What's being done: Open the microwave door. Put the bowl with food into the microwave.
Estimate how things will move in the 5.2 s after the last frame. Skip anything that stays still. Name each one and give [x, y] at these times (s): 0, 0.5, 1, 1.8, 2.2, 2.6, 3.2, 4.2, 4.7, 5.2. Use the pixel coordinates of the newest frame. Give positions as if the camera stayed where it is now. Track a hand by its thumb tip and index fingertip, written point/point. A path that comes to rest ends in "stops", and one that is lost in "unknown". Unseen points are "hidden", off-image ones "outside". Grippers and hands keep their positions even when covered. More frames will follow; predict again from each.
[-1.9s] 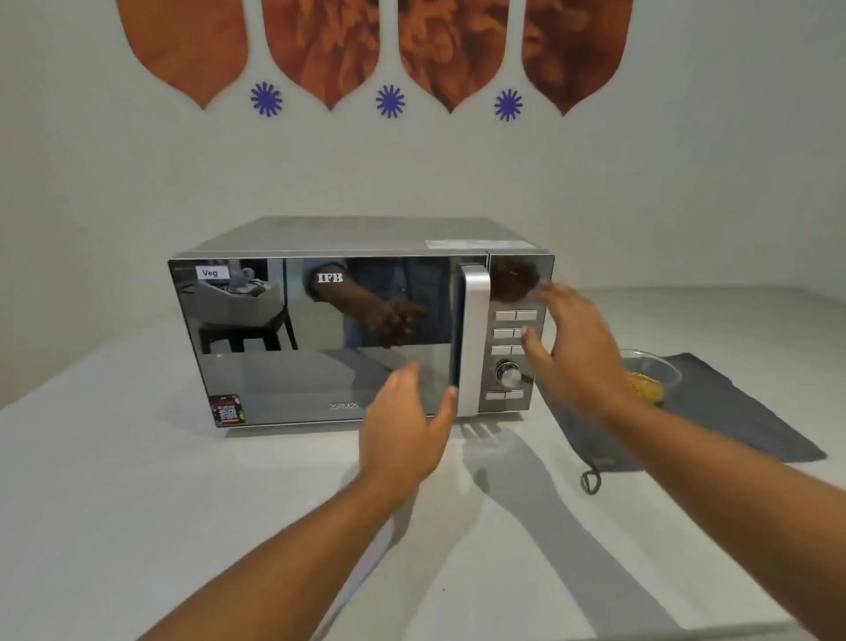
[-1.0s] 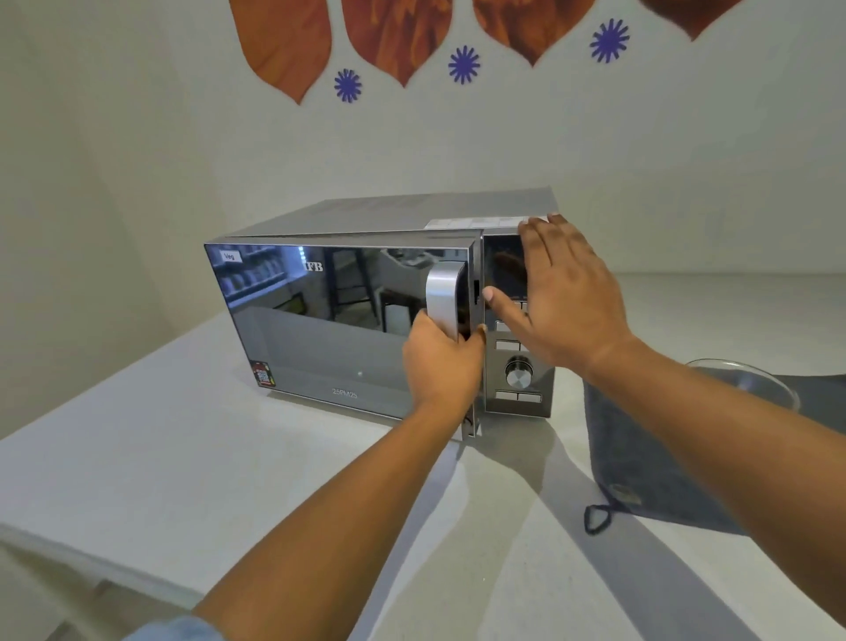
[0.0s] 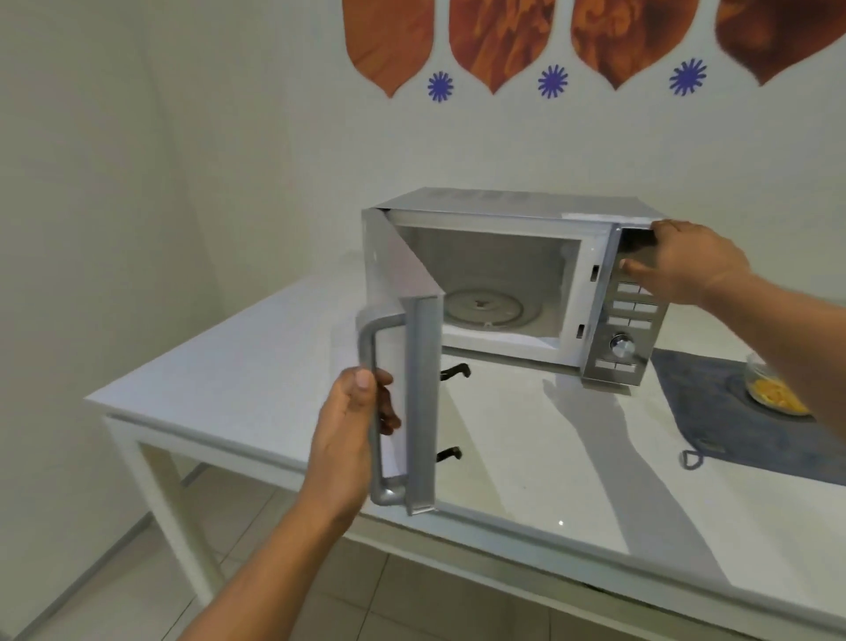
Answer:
mirrored microwave door: [397, 341] [307, 347] [259, 350] stops
glass bowl with yellow food: [784, 387] [784, 387] [784, 387] [784, 387] [787, 386] [792, 391] [661, 421] [488, 298] stops
left hand: [365, 372]/[395, 384] [152, 353]/[185, 350] [500, 400]/[473, 368] [544, 432]/[528, 410] [539, 426]/[532, 409] [538, 429]/[529, 407] [590, 389]/[582, 383] [460, 275]/[473, 281] stops
right hand: [620, 262]/[658, 239] [618, 269]/[655, 239] [588, 357]/[598, 315] [752, 387]/[760, 366] [782, 382]/[799, 390] [789, 392]/[821, 413] [702, 444]/[704, 441] [514, 259]/[497, 283] [512, 242]/[501, 265] [514, 251]/[500, 265]

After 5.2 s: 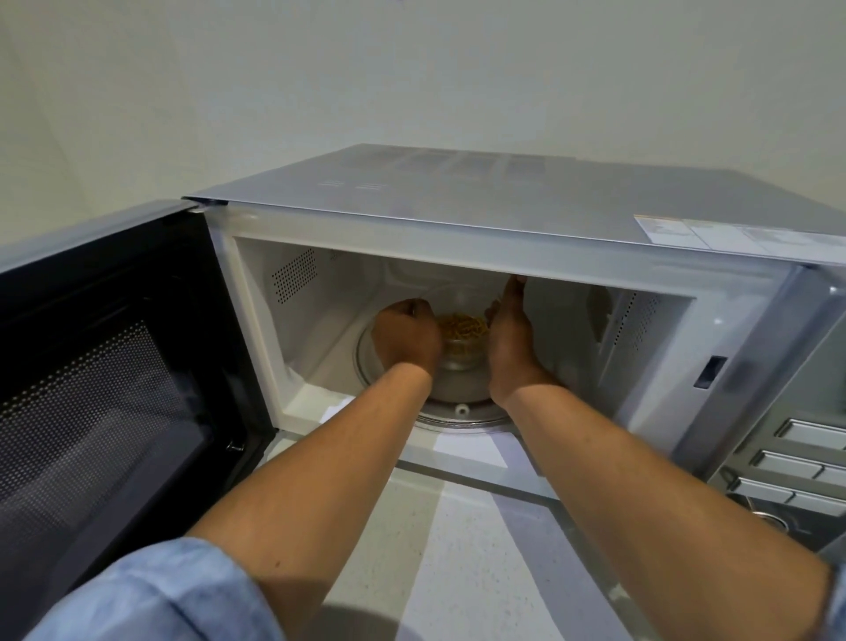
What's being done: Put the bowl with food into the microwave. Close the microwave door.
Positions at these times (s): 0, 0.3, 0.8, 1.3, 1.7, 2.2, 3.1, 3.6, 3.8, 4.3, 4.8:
mirrored microwave door: [99, 416] [99, 416] [99, 416] [99, 416] [99, 416] [99, 416] [148, 471] [345, 502] [406, 440] [415, 377] [419, 376]
left hand: [418, 307]/[430, 327] [420, 305]/[433, 324] [414, 306]/[424, 320] [438, 347]/[439, 332] [476, 572]/[437, 501] outside/[439, 608] unknown
right hand: [513, 272]/[488, 286] [520, 271]/[492, 293] [517, 282]/[491, 299] [488, 334]/[484, 332] [533, 576]/[534, 495] outside/[537, 591] outside/[545, 625] outside outside outside outside

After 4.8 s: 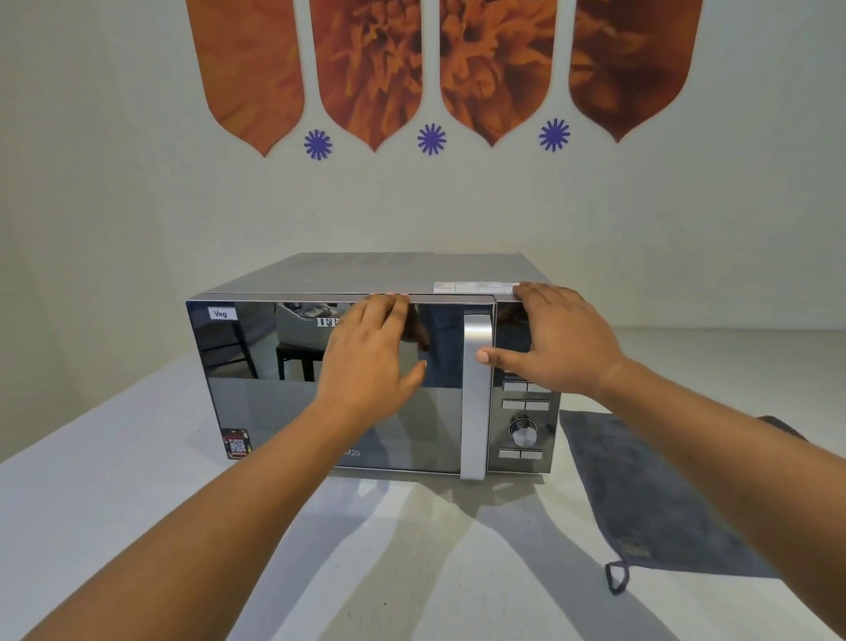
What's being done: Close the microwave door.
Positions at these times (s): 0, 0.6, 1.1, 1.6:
left hand: [425, 360]/[401, 295] [442, 416]/[411, 333] [382, 576]/[369, 520] [372, 582]/[364, 524]
right hand: [479, 350]/[517, 285] [481, 353]/[526, 295] [438, 578]/[468, 529] [435, 586]/[458, 537]

